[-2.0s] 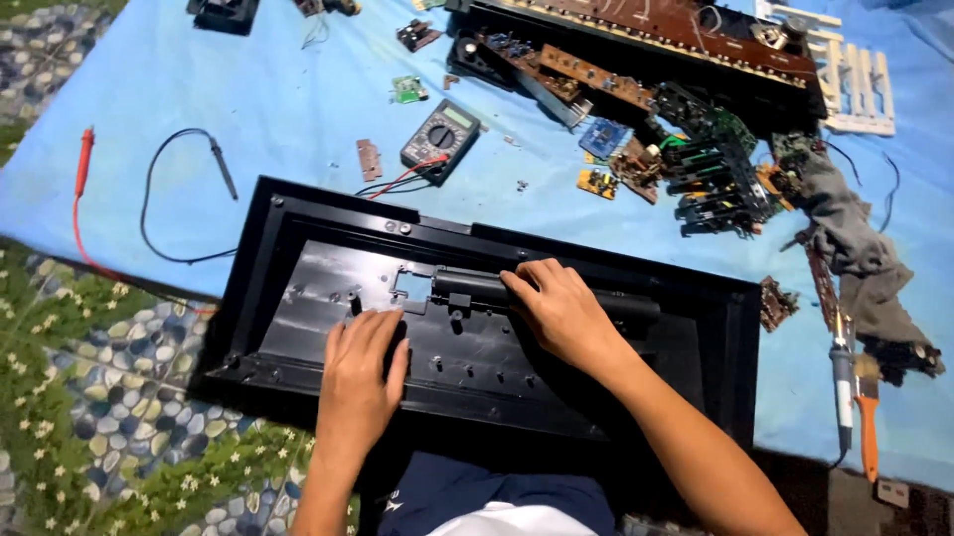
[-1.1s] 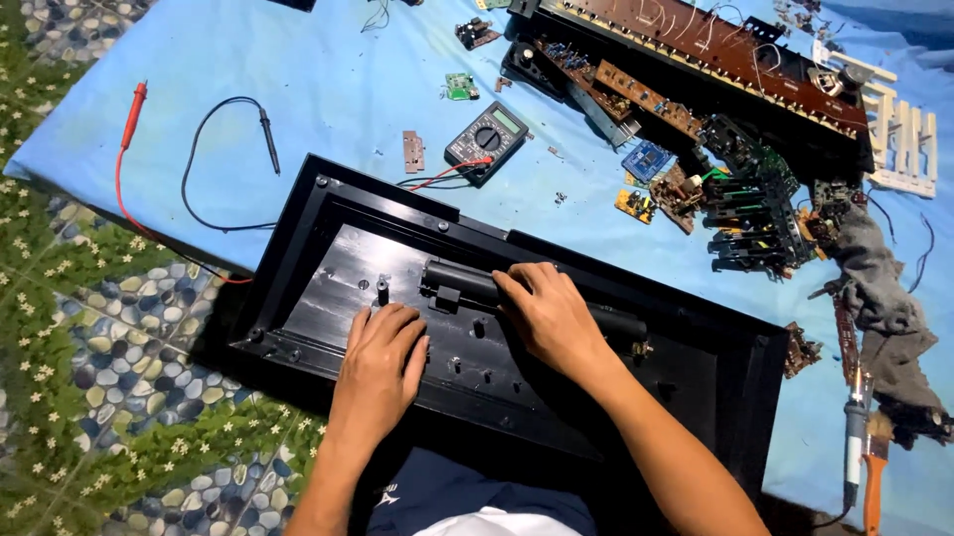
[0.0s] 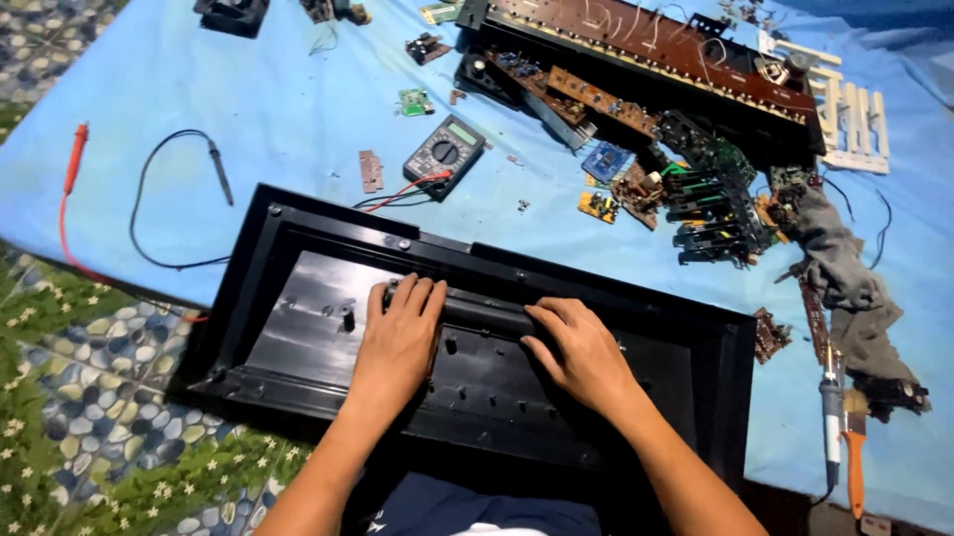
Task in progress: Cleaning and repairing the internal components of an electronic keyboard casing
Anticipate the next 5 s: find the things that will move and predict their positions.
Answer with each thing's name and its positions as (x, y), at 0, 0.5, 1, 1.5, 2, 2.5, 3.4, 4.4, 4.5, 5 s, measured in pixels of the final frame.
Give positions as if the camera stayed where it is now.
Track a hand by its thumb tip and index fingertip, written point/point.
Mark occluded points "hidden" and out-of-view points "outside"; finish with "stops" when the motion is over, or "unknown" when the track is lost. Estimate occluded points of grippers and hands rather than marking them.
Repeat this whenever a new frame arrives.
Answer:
small screw: hidden hidden hidden hidden hidden hidden (531, 206) (571, 314) (571, 312) (563, 311)
left hand: (433, 323)/(442, 287) (431, 323)/(446, 284) (421, 338)/(452, 285) (496, 356)/(502, 295) (507, 351)/(532, 308) stops
right hand: (530, 338)/(527, 308) (529, 331)/(534, 301) (534, 328)/(537, 301) (620, 366)/(630, 328) (628, 359)/(637, 332) (641, 247)/(637, 233) (533, 205)/(533, 207) (582, 318)/(578, 311) stops

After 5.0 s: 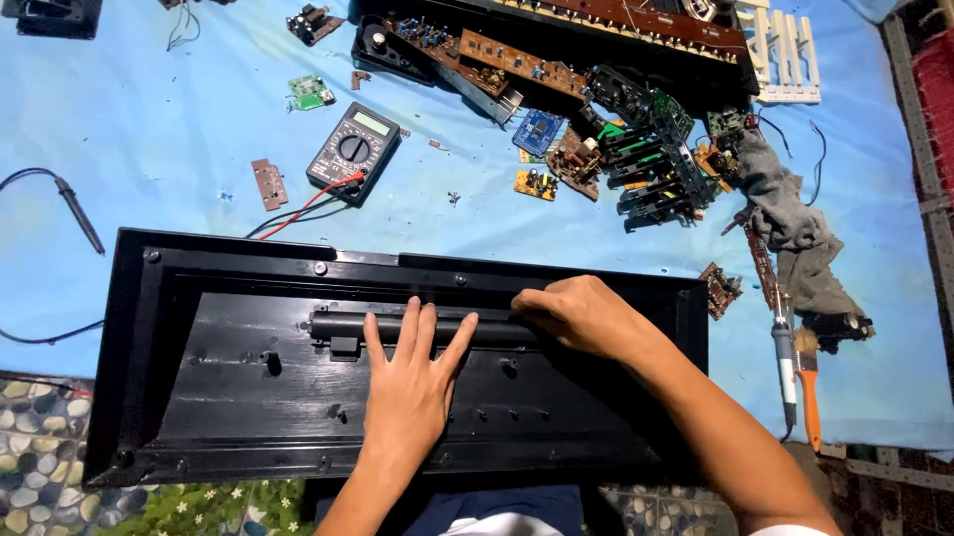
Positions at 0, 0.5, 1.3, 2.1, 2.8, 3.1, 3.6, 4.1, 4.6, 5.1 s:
brass-capped screwdriver: hidden hidden hidden hidden hidden (810, 315) (901, 297) (564, 319) (557, 313) (555, 307)
left hand: (454, 370)/(474, 316) (452, 372)/(473, 315) (521, 340)/(517, 323) (524, 350)/(537, 329) (533, 344)/(531, 325) (532, 342)/(532, 331) (528, 339)/(525, 323) (523, 341)/(524, 323) (524, 341)/(524, 323) (524, 342)/(519, 315)
right hand: (526, 315)/(522, 310) (535, 315)/(514, 313) (536, 339)/(515, 293) (540, 349)/(542, 270) (814, 309)/(828, 300) (794, 308)/(792, 304) (882, 290)/(910, 284) (550, 328)/(543, 325) (535, 323)/(535, 325) (525, 320)/(534, 325)

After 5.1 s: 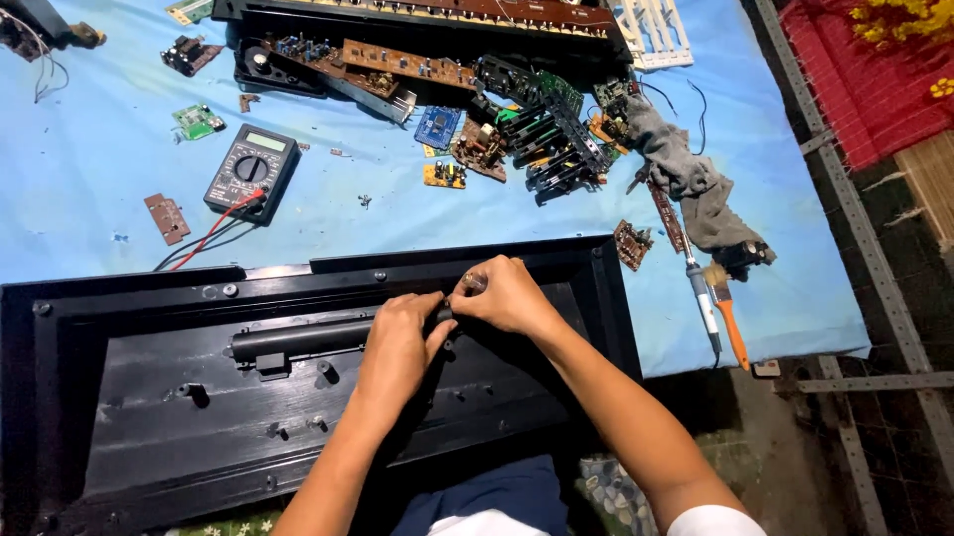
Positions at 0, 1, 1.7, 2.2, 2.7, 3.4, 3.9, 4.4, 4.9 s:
brass-capped screwdriver: (475, 283) (476, 287) (480, 299) (481, 301) (475, 304) (487, 257) (468, 268) (458, 272) (455, 282)
right hand: (450, 300)/(460, 304) (452, 301)/(456, 300) (460, 307)/(452, 302) (466, 310)/(451, 303) (465, 305)/(446, 296) (480, 259)/(469, 255) (473, 252)/(466, 256) (455, 258)/(453, 263) (460, 276)/(445, 272)

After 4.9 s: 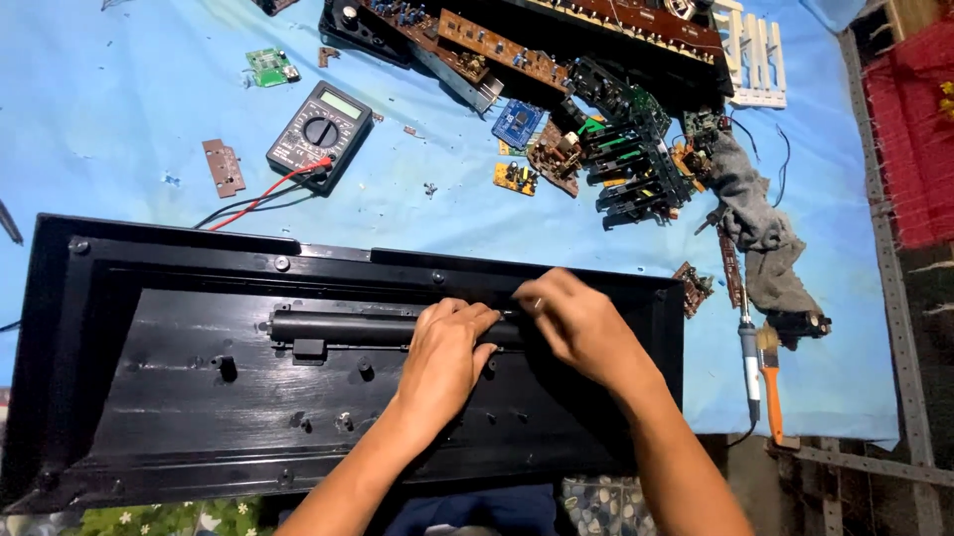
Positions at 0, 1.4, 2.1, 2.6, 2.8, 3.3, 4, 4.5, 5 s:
brass-capped screwdriver: (525, 310) (590, 277) (561, 288) (554, 311) (570, 321) (557, 338) (549, 337) (535, 326) (537, 319)
small screw: hidden hidden hidden (515, 305) (536, 310) (523, 328) (517, 321) hidden hidden
left hand: (496, 349)/(498, 316) (490, 351)/(495, 309) (492, 345)/(495, 308) (488, 348)/(496, 312) (493, 345)/(495, 311) (476, 346)/(489, 315) (464, 356)/(482, 309) (472, 348)/(487, 307) (473, 340)/(491, 306)
right hand: (531, 304)/(517, 297) (539, 310)/(524, 302) (517, 305)/(508, 299) (538, 305)/(525, 302) (549, 312)/(543, 305) (534, 337)/(529, 319) (530, 326)/(527, 323) (514, 321)/(507, 309) (523, 313)/(510, 302)

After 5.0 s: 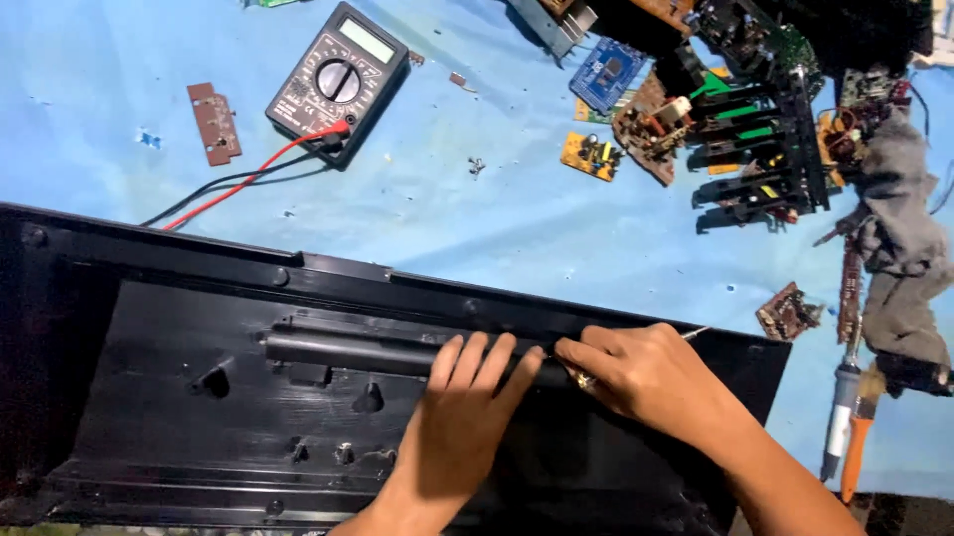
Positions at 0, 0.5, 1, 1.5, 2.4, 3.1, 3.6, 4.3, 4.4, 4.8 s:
black tubular battery holder: (417, 360) (416, 365) (410, 366) (411, 364) (416, 377) stops
brass-capped screwdriver: (592, 378) (586, 380) (575, 387) (574, 380) (608, 389) (606, 421) (607, 420) (601, 420) (601, 421) (571, 427)
left hand: (507, 392)/(535, 352) (494, 394)/(522, 354) (505, 411)/(522, 360) (503, 409)/(519, 360) (484, 413)/(519, 372) (490, 419)/(522, 378) stops
right hand: (574, 365)/(560, 349) (570, 361)/(562, 353) (559, 363)/(555, 358) (576, 373)/(543, 356) (590, 404)/(564, 367) (606, 421)/(598, 410) (612, 421)/(607, 404) (609, 422)/(607, 409) (600, 419)/(604, 407) (585, 435)/(577, 387)

